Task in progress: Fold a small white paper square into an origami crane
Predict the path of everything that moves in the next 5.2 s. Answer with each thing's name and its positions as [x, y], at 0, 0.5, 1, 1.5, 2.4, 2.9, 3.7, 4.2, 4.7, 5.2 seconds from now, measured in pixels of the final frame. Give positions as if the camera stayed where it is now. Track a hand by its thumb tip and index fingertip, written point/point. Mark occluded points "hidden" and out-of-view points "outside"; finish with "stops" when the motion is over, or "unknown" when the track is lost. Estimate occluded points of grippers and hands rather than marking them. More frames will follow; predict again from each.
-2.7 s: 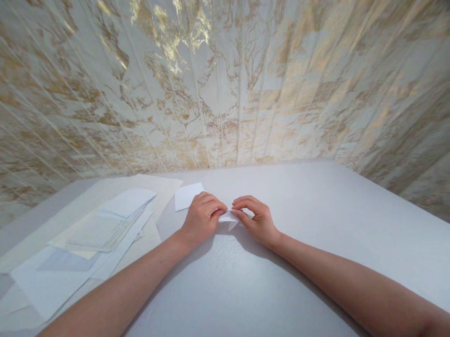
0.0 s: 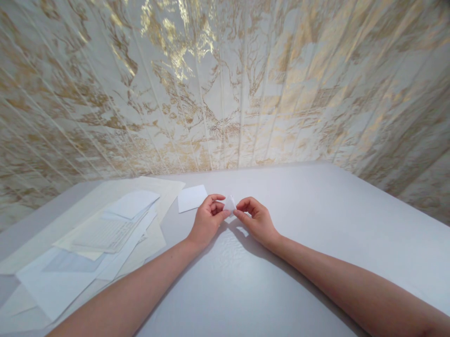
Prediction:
folded white origami paper: [229, 206] [233, 212] [232, 214] [232, 214] [230, 210] [232, 213] [232, 215] [232, 215] [232, 214] [234, 223]
left hand: [230, 211]/[225, 201] [237, 217]/[231, 222] [237, 220]/[236, 223] [233, 216]/[230, 212] [227, 213]/[229, 203] [229, 216]/[233, 206] [230, 213]/[230, 213] [230, 211]/[226, 214] [229, 210]/[224, 203] [238, 220]/[229, 202]

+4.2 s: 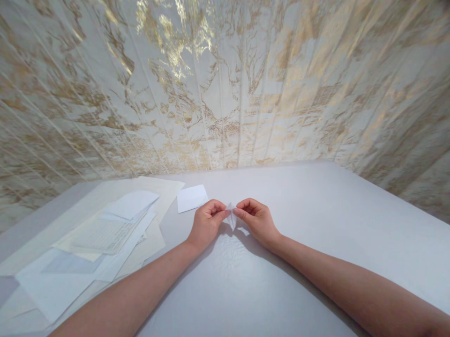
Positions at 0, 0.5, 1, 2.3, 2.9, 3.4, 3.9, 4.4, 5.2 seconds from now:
folded white origami paper: [231, 215] [231, 215] [234, 223] [235, 214] [233, 215] [232, 214] [235, 216] [233, 212] [232, 205]
left hand: [230, 211]/[225, 215] [229, 210]/[223, 203] [237, 220]/[228, 203] [232, 215]/[230, 214] [232, 214]/[228, 216] [231, 213]/[223, 215] [235, 217]/[230, 218] [232, 213]/[229, 218] [234, 214]/[239, 212]

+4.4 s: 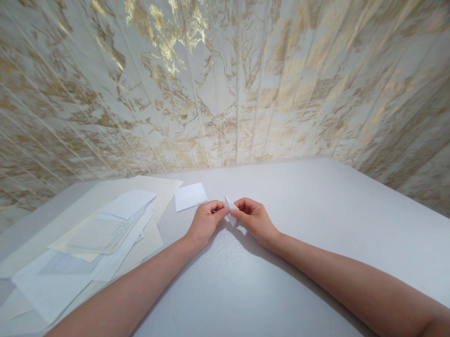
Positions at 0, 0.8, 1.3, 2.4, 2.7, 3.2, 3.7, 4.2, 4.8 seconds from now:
folded white origami paper: [231, 210] [229, 203] [222, 200] [223, 198] [225, 201] [224, 199] [227, 204] [225, 201] [221, 202]
left hand: [230, 211]/[227, 216] [232, 211]/[237, 209] [221, 194]/[220, 192] [221, 202]/[220, 193] [222, 204]/[222, 193] [221, 203]/[221, 194] [224, 207]/[224, 205] [225, 204]/[220, 206] [220, 203]/[219, 203]
right hand: [230, 209]/[232, 212] [232, 211]/[236, 209] [228, 198]/[226, 194] [227, 203]/[228, 204] [230, 202]/[230, 205] [228, 201]/[229, 202] [229, 202]/[228, 205] [226, 200]/[228, 202] [226, 205]/[225, 198]

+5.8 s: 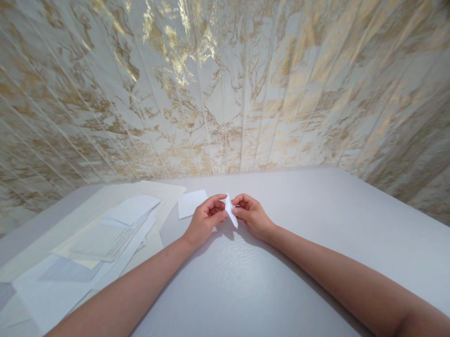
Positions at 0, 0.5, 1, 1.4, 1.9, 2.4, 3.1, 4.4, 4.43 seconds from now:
left hand: [226, 214]/[226, 198] [227, 213]/[223, 209] [226, 210]/[227, 214] [229, 212]/[228, 213] [229, 212]/[229, 214] [222, 211]/[224, 214] [225, 211]/[224, 213] [230, 215]/[225, 202] [229, 215]/[225, 202]
right hand: [231, 212]/[236, 206] [227, 213]/[230, 210] [230, 213]/[231, 208] [232, 213]/[231, 208] [233, 211]/[232, 209] [229, 212]/[226, 210] [230, 211]/[231, 209] stops

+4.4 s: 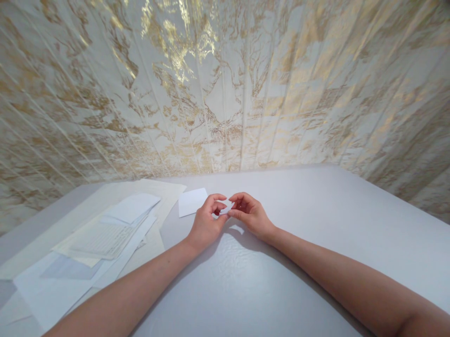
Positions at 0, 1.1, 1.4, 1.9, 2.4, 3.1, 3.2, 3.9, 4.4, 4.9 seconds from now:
folded white origami paper: [225, 208] [224, 211] [226, 209] [222, 207] [221, 205] [227, 219] [226, 220] [227, 212] [225, 217] [230, 211]
left hand: [229, 214]/[225, 200] [230, 212]/[221, 198] [231, 211]/[226, 214] [229, 209]/[227, 211] [226, 206]/[224, 212] [232, 217]/[231, 222] [232, 215]/[229, 223] [225, 208]/[225, 211] [223, 210]/[222, 213] [225, 206]/[227, 197]
right hand: [229, 212]/[230, 205] [229, 209]/[235, 211] [230, 211]/[235, 202] [232, 207]/[234, 208] [234, 201]/[239, 200] [229, 212]/[233, 215] [230, 211]/[232, 214] [234, 206]/[232, 201] [231, 214]/[226, 214] [234, 206]/[231, 208]

